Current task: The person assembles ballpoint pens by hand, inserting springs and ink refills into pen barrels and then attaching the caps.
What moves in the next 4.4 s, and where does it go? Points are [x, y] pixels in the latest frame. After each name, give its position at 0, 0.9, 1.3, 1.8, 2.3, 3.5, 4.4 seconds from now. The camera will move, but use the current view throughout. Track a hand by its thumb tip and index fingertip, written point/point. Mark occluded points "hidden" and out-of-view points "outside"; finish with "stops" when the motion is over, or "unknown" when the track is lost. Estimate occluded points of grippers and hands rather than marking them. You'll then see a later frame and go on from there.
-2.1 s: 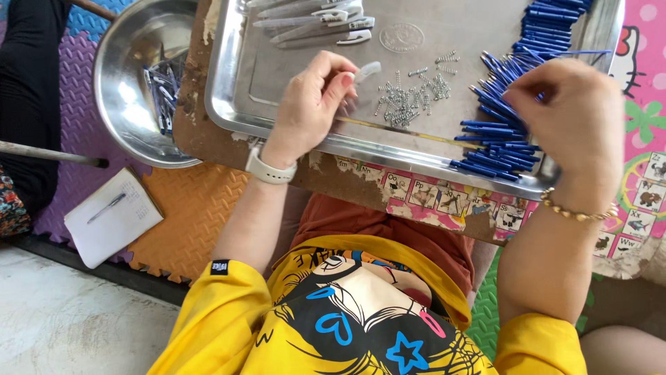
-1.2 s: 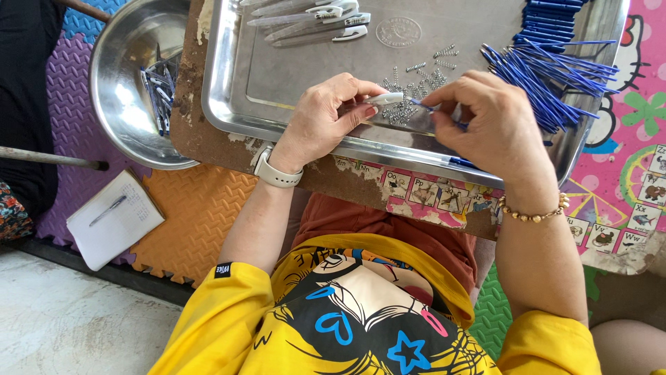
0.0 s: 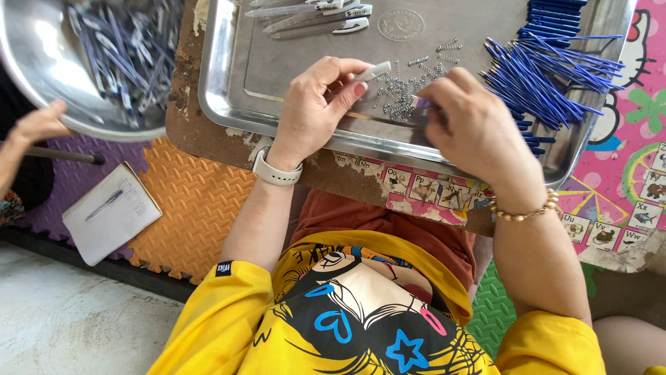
translucent white pen barrel: [360, 78] [369, 92] [373, 99] [375, 102] [375, 103] [376, 104] [364, 98]
thin blue ink refill: [425, 104] [459, 95] [456, 95] [443, 103] [416, 100] [382, 104] [372, 96]
left hand: [367, 86]/[371, 71] [375, 97]/[381, 86] [378, 102]/[386, 93] [381, 106]/[388, 96] [380, 107]/[389, 98] [379, 106]/[386, 96] [370, 106]/[380, 92]
right hand: [437, 115]/[427, 100] [432, 98]/[431, 98] [432, 98]/[431, 96] [426, 106]/[426, 103] [417, 101]/[418, 82] [412, 117]/[392, 66] [461, 154]/[465, 155]

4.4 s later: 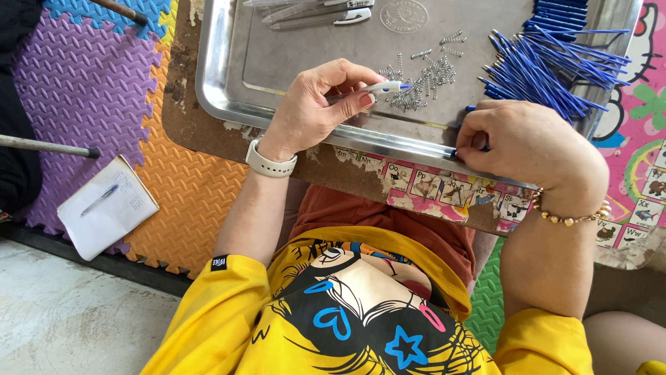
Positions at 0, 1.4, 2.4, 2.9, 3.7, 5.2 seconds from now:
translucent white pen barrel: [366, 91] [374, 95] [375, 95] [373, 98] [375, 95] [60, 114]
dark blue pen cap piece: [463, 153] [429, 91] [427, 84] [413, 85] [410, 87] hidden
left hand: [372, 100]/[383, 85] [379, 102]/[387, 90] [383, 100]/[390, 91] [380, 105]/[386, 90] [381, 103]/[388, 87] [57, 118]/[31, 103]
right hand: [463, 150]/[466, 151] [436, 88]/[419, 86] [419, 84]/[422, 74] [424, 78]/[424, 80] [405, 90]/[402, 84] [457, 62]/[445, 58]

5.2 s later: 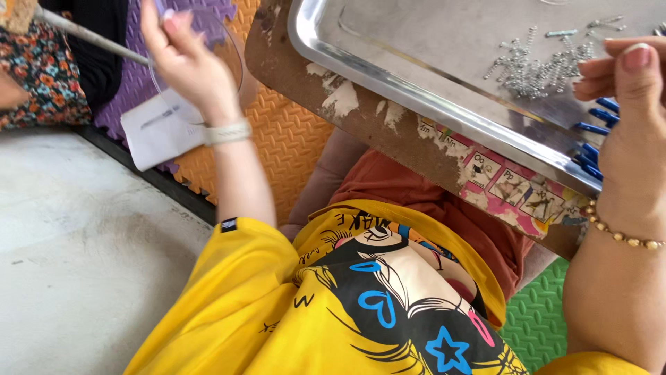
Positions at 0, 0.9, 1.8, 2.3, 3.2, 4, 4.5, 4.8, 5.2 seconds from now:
translucent white pen barrel: hidden hidden outside [518, 39] [518, 48] [518, 72] [516, 77] [513, 77] [516, 70]
small metal spring: hidden hidden hidden hidden [579, 90] [558, 85] hidden hidden hidden
left hand: [166, 21]/outside [196, 44]/[202, 35] outside [523, 49]/[534, 34] [529, 60]/[530, 49] [534, 83]/[541, 70] [530, 93]/[532, 81] [530, 91]/[531, 80] [533, 84]/[530, 74]
right hand: [634, 52]/[607, 45] [602, 142]/[611, 133] [585, 84]/[592, 80] [568, 81]/[584, 62] [583, 98]/[593, 99] [562, 96]/[570, 84] [640, 73]/[664, 68] outside [663, 93]/[665, 87]

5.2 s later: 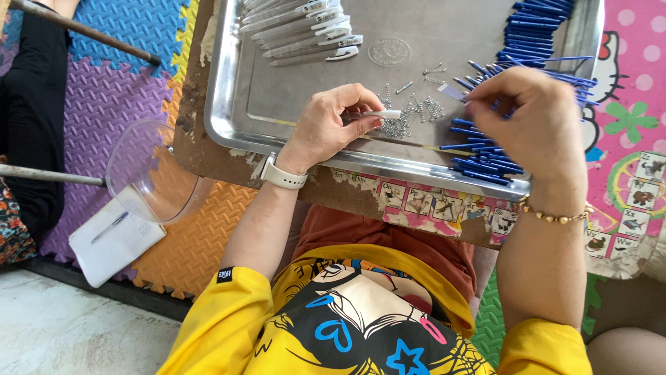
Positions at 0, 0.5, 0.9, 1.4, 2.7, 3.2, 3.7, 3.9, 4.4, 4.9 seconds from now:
translucent white pen barrel: [369, 115] [370, 114] [376, 119] [359, 102] [372, 114] [368, 110] [368, 115] [377, 112] [383, 107] [382, 107]
thin blue ink refill: [481, 105] [425, 122] [385, 120] hidden hidden hidden hidden hidden hidden hidden
dark blue pen cap piece: hidden hidden hidden [458, 146] [414, 119] [415, 103] [403, 113] [415, 103] [429, 96] [430, 93]
left hand: [384, 121]/[381, 115] [386, 121]/[381, 116] [385, 126]/[384, 118] [359, 115]/[357, 101] [383, 121]/[385, 109] [383, 118]/[383, 106] [384, 122]/[388, 109] [385, 126]/[387, 102] [381, 115]/[391, 99] [380, 122]/[388, 101]
right hand: [474, 104]/[472, 101] [436, 126]/[427, 122] [413, 108]/[413, 72] [457, 148]/[459, 142] [421, 114]/[410, 106] [424, 107]/[415, 93] [400, 111]/[400, 107] [414, 102]/[412, 97] [433, 94]/[436, 93] [435, 89]/[435, 91]

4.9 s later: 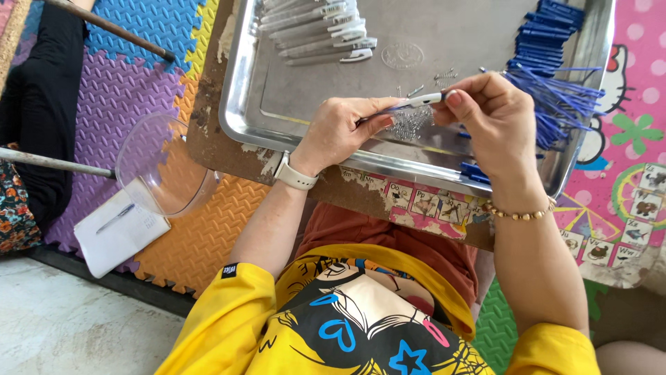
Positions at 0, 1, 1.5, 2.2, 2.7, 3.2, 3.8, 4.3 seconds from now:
translucent white pen barrel: [401, 105] [233, 140] [179, 150] stops
left hand: [394, 123]/[402, 102] [145, 97]/[133, 79] [342, 55]/[333, 47] [388, 106]/[390, 90] [388, 101]/[387, 90] [391, 112]/[389, 97] stops
right hand: [449, 93]/[449, 94] [449, 115]/[451, 111] [462, 104]/[463, 100] [447, 113]/[448, 103] [448, 127]/[453, 115] [451, 108]/[446, 105] [455, 104]/[453, 97] [432, 120]/[438, 111]

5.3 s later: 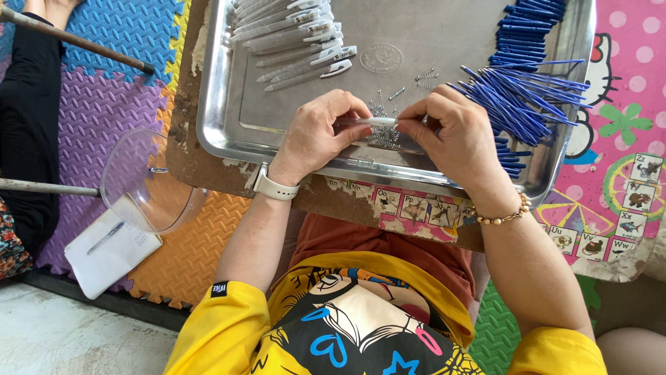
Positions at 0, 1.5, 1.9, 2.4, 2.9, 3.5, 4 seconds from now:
translucent white pen barrel: [364, 122] [358, 119] [359, 122] [358, 131] [328, 110] [353, 121] [352, 124]
thin blue ink refill: hidden [427, 131] [414, 123] [365, 132] [338, 110] [360, 121] hidden
dark blue pen cap piece: hidden hidden hidden hidden [467, 130] [427, 119] [409, 122]
left hand: [376, 128]/[370, 116] [372, 127]/[366, 114] [373, 128]/[369, 117] [374, 140]/[376, 131] [337, 121]/[333, 109] [372, 126]/[373, 113] [374, 127]/[376, 116]
right hand: [400, 122]/[405, 117] [414, 130]/[413, 122] [419, 129]/[418, 121] [390, 159]/[374, 112] [467, 122]/[471, 118] [421, 125]/[418, 116] [404, 126]/[396, 119]

